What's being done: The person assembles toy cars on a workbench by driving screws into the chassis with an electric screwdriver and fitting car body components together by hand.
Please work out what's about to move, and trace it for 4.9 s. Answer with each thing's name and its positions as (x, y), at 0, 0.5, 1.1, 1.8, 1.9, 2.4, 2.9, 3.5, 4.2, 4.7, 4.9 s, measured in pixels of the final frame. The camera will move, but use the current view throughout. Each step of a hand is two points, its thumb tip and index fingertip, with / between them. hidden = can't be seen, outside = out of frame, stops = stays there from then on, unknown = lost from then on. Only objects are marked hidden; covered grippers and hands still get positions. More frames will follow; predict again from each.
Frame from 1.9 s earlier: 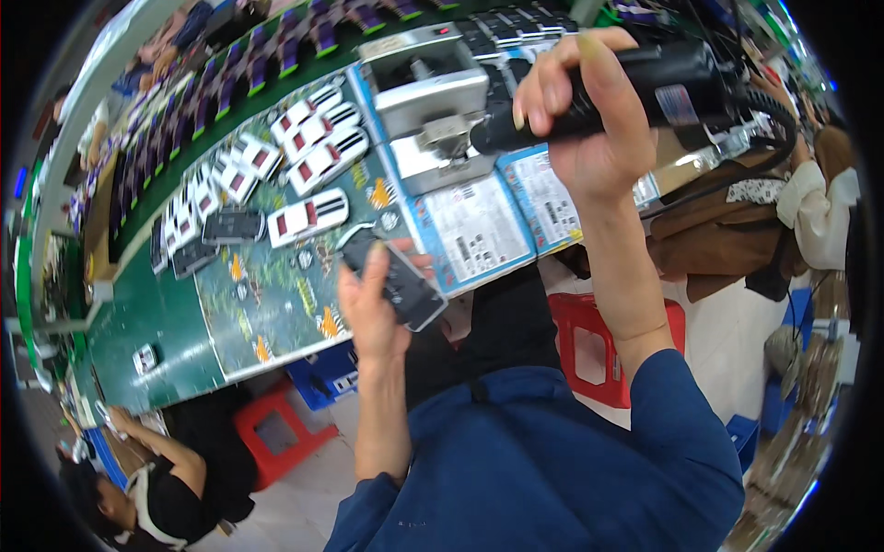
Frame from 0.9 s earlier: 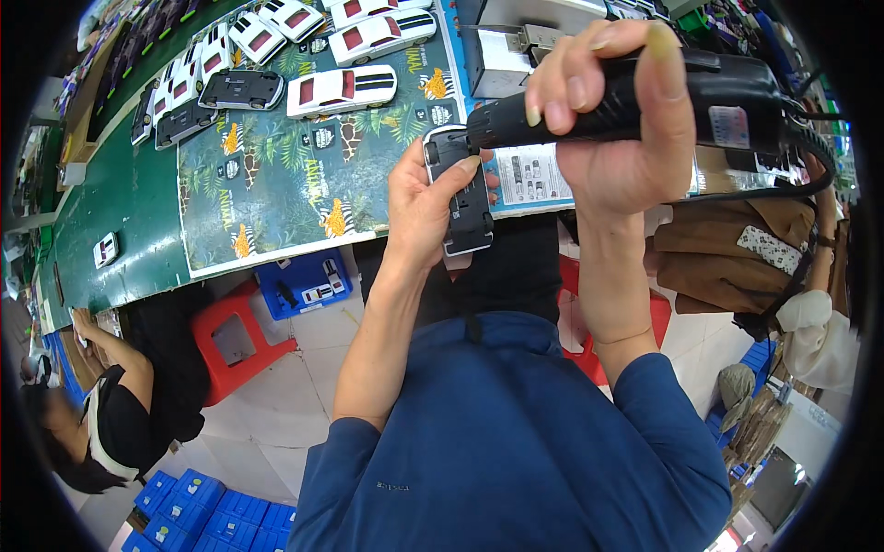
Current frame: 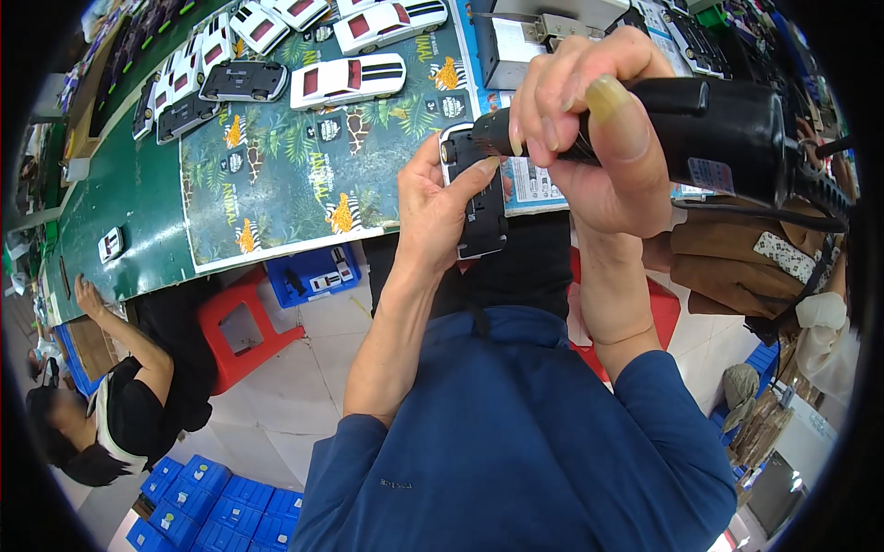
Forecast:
black electric screwdriver: (635, 131) (728, 62) (696, 158) (694, 185) (695, 192) (699, 211) (653, 260) (718, 227) (796, 295) (797, 241) (784, 137)
white toy car with black chassis: (474, 193) (454, 166) (457, 140) (451, 139) (453, 140) (468, 151) (403, 166) (102, 239) hidden hidden hidden
white toy car with black chassis: hidden hidden hidden hidden hidden hidden hidden hidden (621, 47) (696, 32) outside
left hand: (495, 162)/(485, 144) (467, 179)/(446, 119) (473, 138)/(446, 91) (467, 136)/(441, 87) (469, 137)/(445, 87) (474, 147)/(458, 97) (446, 141)/(443, 111) (221, 185)/(175, 155) (636, 62)/(617, 10) (727, 27)/outside outside
right hand: (616, 120)/(573, 104) outside/(719, 0) (824, 131)/(741, 114) (831, 243)/(745, 154) (833, 251)/(745, 152) (755, 271)/(670, 181) (700, 354)/(641, 237) (748, 302)/(724, 215) (772, 371)/(789, 304) (824, 313)/(814, 246) (825, 162)/(792, 96)

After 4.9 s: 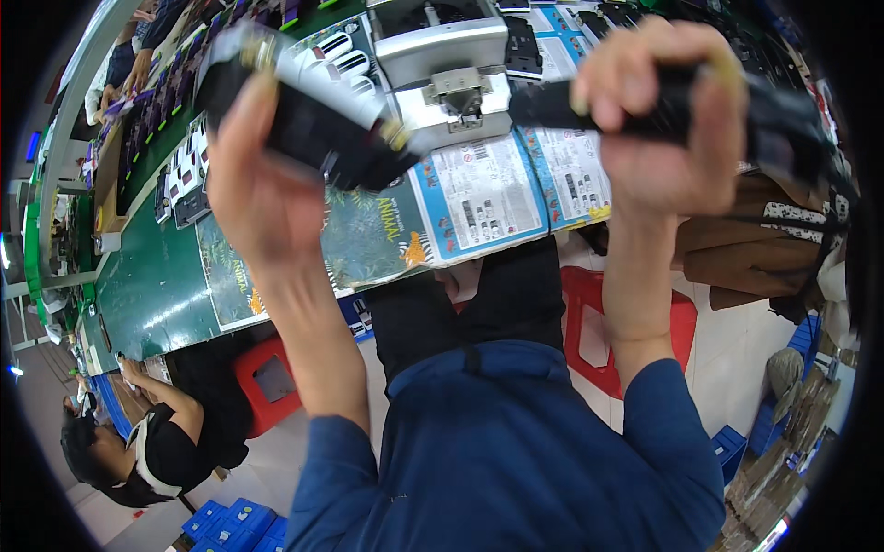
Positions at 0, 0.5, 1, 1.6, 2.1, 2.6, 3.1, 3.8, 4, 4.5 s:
black electric screwdriver: (663, 108) (467, 38) (403, 193) (411, 198) (443, 209) outside (556, 43) (508, 17) (544, 130) (471, 301)
white toy car with black chassis: (311, 110) (391, 247) (389, 257) (398, 265) (400, 265) (376, 236) (177, 298) (207, 258) (338, 255) (363, 240)
left hand: (244, 97)/(272, 57) (395, 214)/(403, 203) (416, 219)/(418, 203) (417, 223)/(411, 189) (415, 235)/(408, 216) (399, 231)/(386, 191) (177, 285)/(173, 272) (205, 258)/(197, 212) (356, 250)/(336, 196) (390, 234)/(364, 180)
right hand: (743, 109)/(657, 44) (391, 1)/(419, 20) (398, 164)/(370, 152) (335, 248)/(359, 215) (348, 254)/(368, 229) outside outside outside/(457, 6) (614, 41)/(541, 70) (613, 331)/(461, 264)

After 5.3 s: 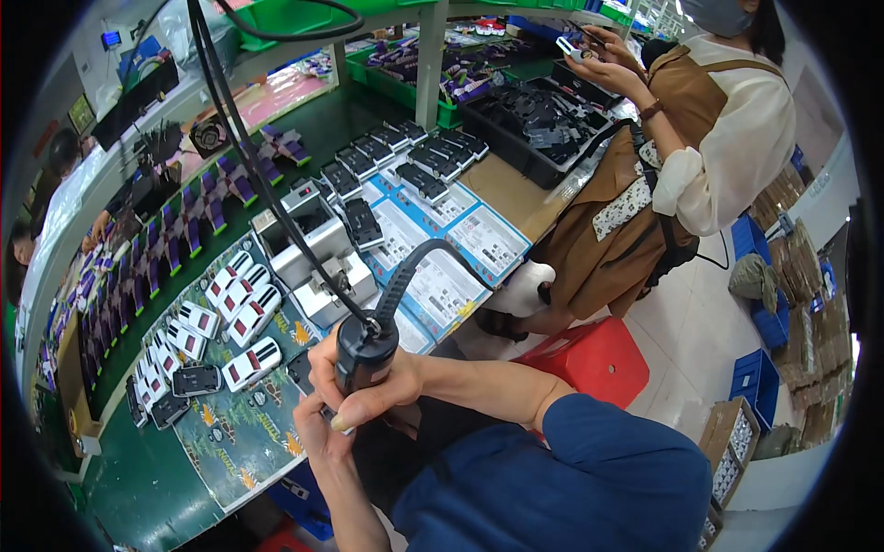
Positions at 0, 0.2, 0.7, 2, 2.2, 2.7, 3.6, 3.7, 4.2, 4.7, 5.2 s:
black electric screwdriver: (362, 356) (406, 335) (405, 352) (383, 317) (395, 317) (426, 325) (546, 256) (542, 261) (516, 279) (385, 250) (326, 242)
white toy car with black chassis: (311, 379) (229, 417) (148, 468) (249, 451) (234, 447) (116, 470) (116, 470) (116, 470) (116, 470) hidden hidden
white toy car with black chassis: hidden hidden hidden hidden hidden hidden (424, 182) (424, 182) (339, 215) (210, 459) (327, 380)
left hand: (322, 389)/(321, 363) (233, 388)/(235, 377) (117, 456)/(141, 420) (275, 464)/(238, 435) (270, 471)/(229, 435) (172, 491)/(143, 487) (422, 185)/(409, 181) (417, 183)/(402, 180) (340, 219)/(324, 217) (191, 458)/(184, 432) (322, 366)/(324, 357)
right hand: (345, 430)/(342, 405) (402, 372)/(394, 360) (438, 324)/(411, 327) (378, 337)/(376, 346) (374, 333)/(374, 340) (443, 299)/(424, 306) (594, 285)/(543, 267) (589, 287)/(537, 268) (540, 268)/(516, 265) (408, 216)/(381, 223) (282, 240)/(293, 246)

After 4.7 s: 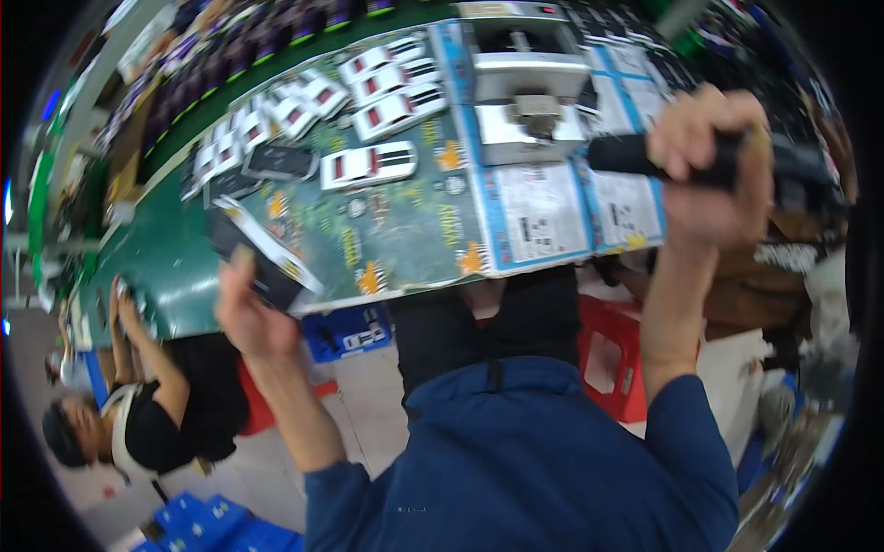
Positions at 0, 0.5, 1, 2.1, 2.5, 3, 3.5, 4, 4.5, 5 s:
black electric screwdriver: (704, 157) (630, 84) (621, 159) (564, 182) (671, 106) (611, 136) (582, 217) (578, 257) (613, 257) (653, 233)
white toy car with black chassis: (262, 255) (472, 216) (450, 226) (440, 254) (446, 257) (437, 251) (421, 254) (376, 281) (243, 302) (139, 304)
left hand: (238, 248)/(246, 211) (474, 208)/(479, 197) (482, 206)/(485, 197) (495, 219)/(494, 203) (470, 238)/(455, 199) (463, 231)/(445, 190) (466, 222)/(447, 181) (486, 224)/(481, 192) (428, 225)/(392, 182) (280, 254)/(231, 225)
right hand: (760, 156)/(722, 128) (570, 37)/(575, 55) (651, 122)/(602, 116) (499, 186)/(516, 172) (672, 62)/(644, 62) (617, 78)/(597, 99) (554, 213)/(549, 211) (606, 270)/(581, 239) (690, 283)/(648, 229) (717, 242)/(686, 207)

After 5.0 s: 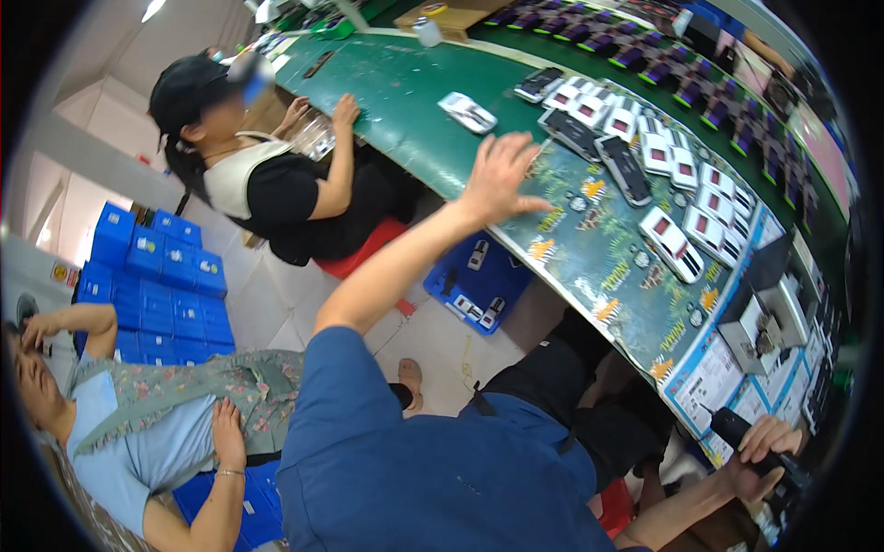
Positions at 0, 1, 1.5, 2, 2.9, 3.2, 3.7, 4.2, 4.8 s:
black electric screwdriver: (757, 447) (767, 513) (794, 460) (814, 402) (804, 357) (801, 399) (780, 368) (776, 376) (818, 380)
white toy car with black chassis: hidden hidden (790, 402) (679, 346) (766, 387) (764, 382) (753, 370) (752, 369) (755, 382)
left hand: (553, 213)/(545, 155) (807, 387)/(808, 376) (792, 409)/(798, 379) (707, 347)/(711, 327) (684, 330)/(685, 325) (691, 345)/(694, 337) (687, 353)/(692, 343) (689, 356)/(693, 345) (675, 368)/(693, 329)

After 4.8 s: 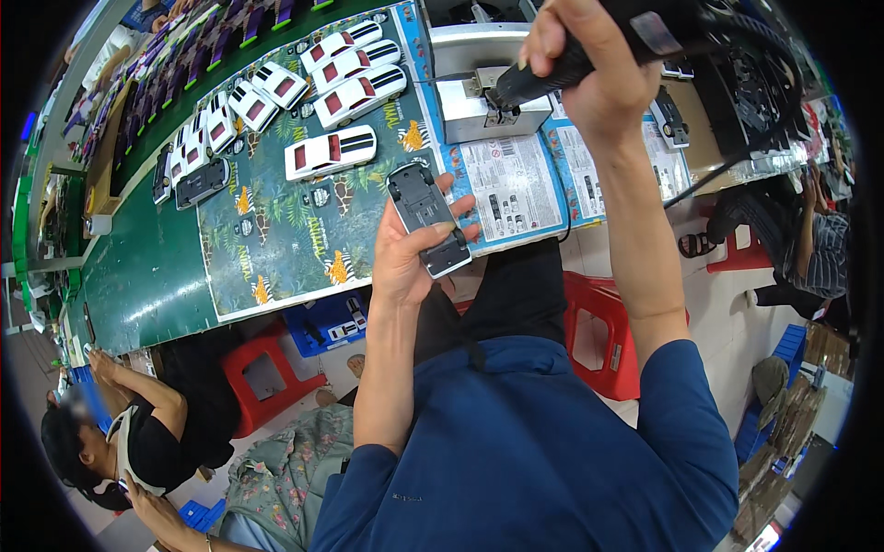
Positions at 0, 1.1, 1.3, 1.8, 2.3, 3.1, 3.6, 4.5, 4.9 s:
black electric screwdriver: (601, 48) (541, 140) (506, 171) (523, 234) (642, 200) (785, 251) (783, 253) (615, 85) (650, 76)
white toy car with black chassis: (428, 219) (413, 245) (413, 236) (411, 206) (238, 224) (116, 299) stops
white toy car with black chassis: (670, 117) (670, 117) (670, 117) hidden hidden (689, 112) (676, 116) (387, 242) (420, 240)
left hand: (449, 230)/(431, 178) (387, 199)/(413, 181) (346, 194)/(380, 169) (412, 191)/(413, 175) (253, 253)/(217, 203) (661, 97)/(643, 71) (682, 130)/(647, 79) (407, 197)/(414, 188) (452, 198)/(452, 188)
right hand: outside/(562, 5) (430, 227)/(450, 210) (434, 294)/(472, 232) (573, 280)/(519, 229) (715, 214)/(669, 178) (801, 317)/(786, 252) (800, 308)/(795, 256) (672, 39)/(639, 29) (694, 52)/(666, 43)

